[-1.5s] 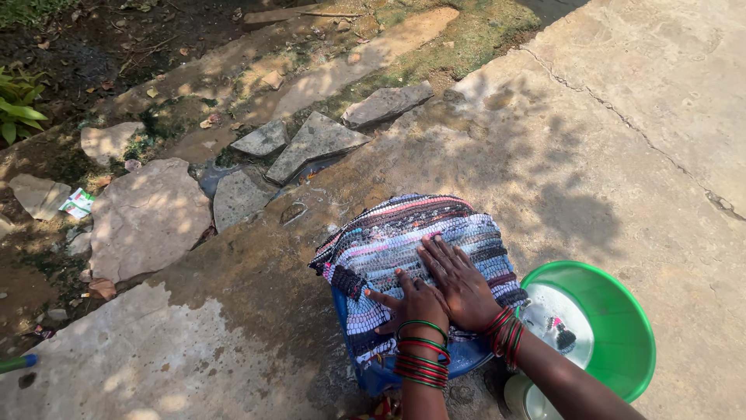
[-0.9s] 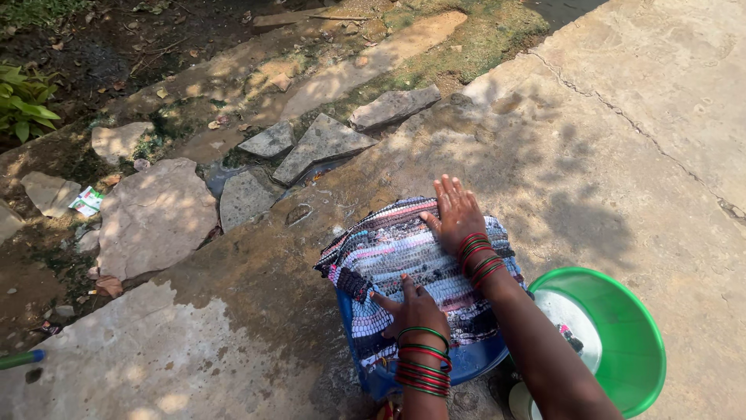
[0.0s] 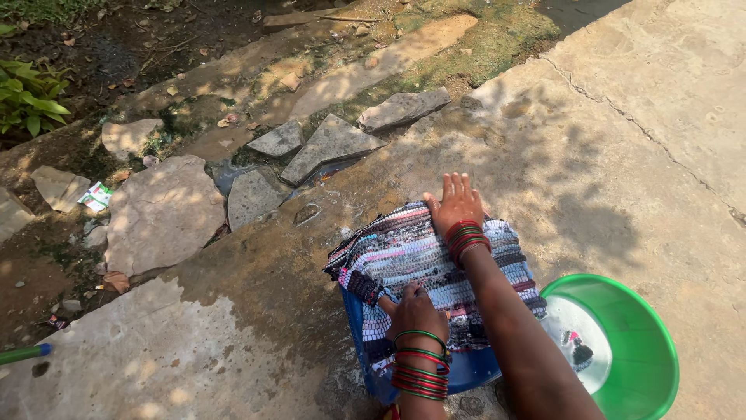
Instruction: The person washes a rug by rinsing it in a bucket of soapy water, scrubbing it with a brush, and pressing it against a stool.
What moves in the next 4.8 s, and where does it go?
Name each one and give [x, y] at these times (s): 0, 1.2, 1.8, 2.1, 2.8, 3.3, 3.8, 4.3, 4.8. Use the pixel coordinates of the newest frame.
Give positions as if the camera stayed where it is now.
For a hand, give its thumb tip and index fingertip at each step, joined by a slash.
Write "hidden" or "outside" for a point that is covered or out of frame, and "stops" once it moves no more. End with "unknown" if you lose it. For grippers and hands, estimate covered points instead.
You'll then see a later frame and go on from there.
striped woven rug: [427, 275] [417, 270] [422, 270] [429, 271] [424, 269] [462, 268] [455, 271] stops
left hand: [445, 317]/[423, 294] [438, 315]/[420, 298] [429, 309]/[419, 289] [430, 299]/[415, 281] [374, 294]/[351, 269] [386, 286]/[398, 256] [434, 289]/[418, 258] [386, 266]/[371, 262] [389, 275]/[384, 251]
right hand: [426, 194]/[448, 172] [470, 219]/[496, 193] [443, 240]/[471, 209] [440, 270]/[464, 232] [488, 229]/[510, 210] [590, 279]/[591, 252] [479, 281]/[510, 258] [472, 282]/[491, 250] [461, 348]/[457, 293]

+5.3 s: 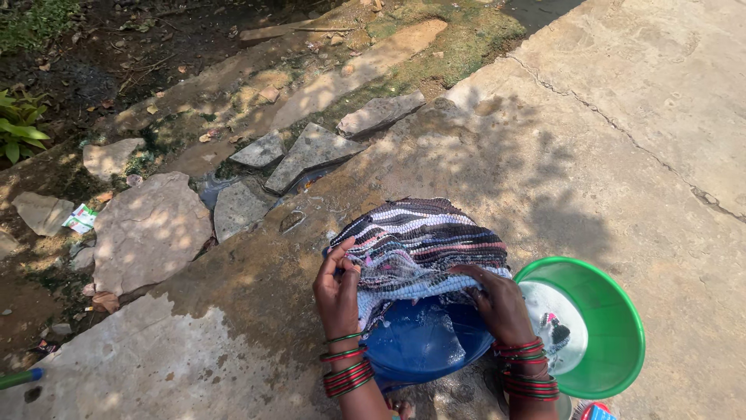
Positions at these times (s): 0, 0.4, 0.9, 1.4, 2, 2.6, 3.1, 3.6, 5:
left hand: [357, 262]/[351, 237] [392, 256]/[404, 255] [403, 256]/[411, 262] [413, 257]/[421, 276] [425, 253]/[430, 278] [423, 255]/[422, 284] [441, 267]/[433, 292] [431, 256]/[426, 280] [436, 258]/[431, 264]
right hand: [466, 288]/[455, 266] [419, 280]/[427, 274] [426, 275]/[437, 286] [454, 266]/[443, 274] [474, 269]/[456, 274] [457, 264]/[453, 271] [472, 253]/[461, 270] [461, 266]/[456, 282] [476, 265]/[471, 251]

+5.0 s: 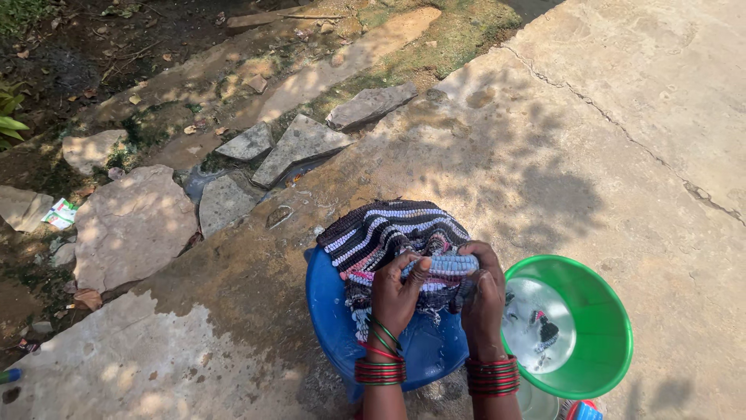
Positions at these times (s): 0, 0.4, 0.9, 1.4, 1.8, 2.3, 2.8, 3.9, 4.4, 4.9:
left hand: [427, 262]/[423, 267] [431, 270]/[434, 286] [412, 267]/[420, 269] [407, 258]/[411, 270] [388, 260]/[398, 271] [367, 247]/[350, 240] [436, 265]/[427, 276] [427, 275]/[414, 295] [428, 290]/[434, 301] [390, 279]/[336, 249]
right hand: [468, 269]/[463, 255] [446, 255]/[451, 274] [442, 267]/[443, 286] [427, 278]/[436, 297] [427, 266]/[426, 269] [457, 275]/[458, 268] [457, 254]/[449, 270] [457, 265]/[438, 279] [457, 272]/[450, 285] [433, 276]/[447, 253]

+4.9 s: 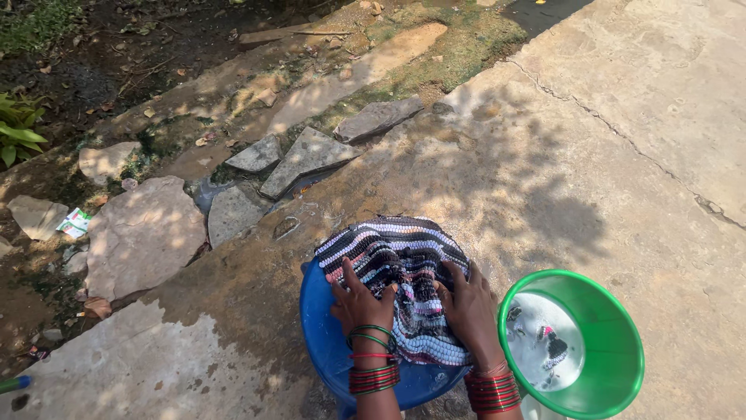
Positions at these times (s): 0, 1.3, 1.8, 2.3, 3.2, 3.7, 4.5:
striped woven rug: [403, 278] [394, 291] [399, 294] stops
left hand: [392, 287]/[338, 257] [388, 306]/[386, 308] [412, 292]/[383, 261] [434, 362]/[401, 326] [396, 319]/[394, 326] [373, 299]/[376, 316] [358, 286]/[337, 279]
right hand: [435, 284]/[449, 261] [398, 285]/[416, 250] [404, 284]/[422, 250] [411, 288]/[431, 256] [361, 278]/[360, 236] [357, 301]/[345, 259] [337, 255]/[330, 223]

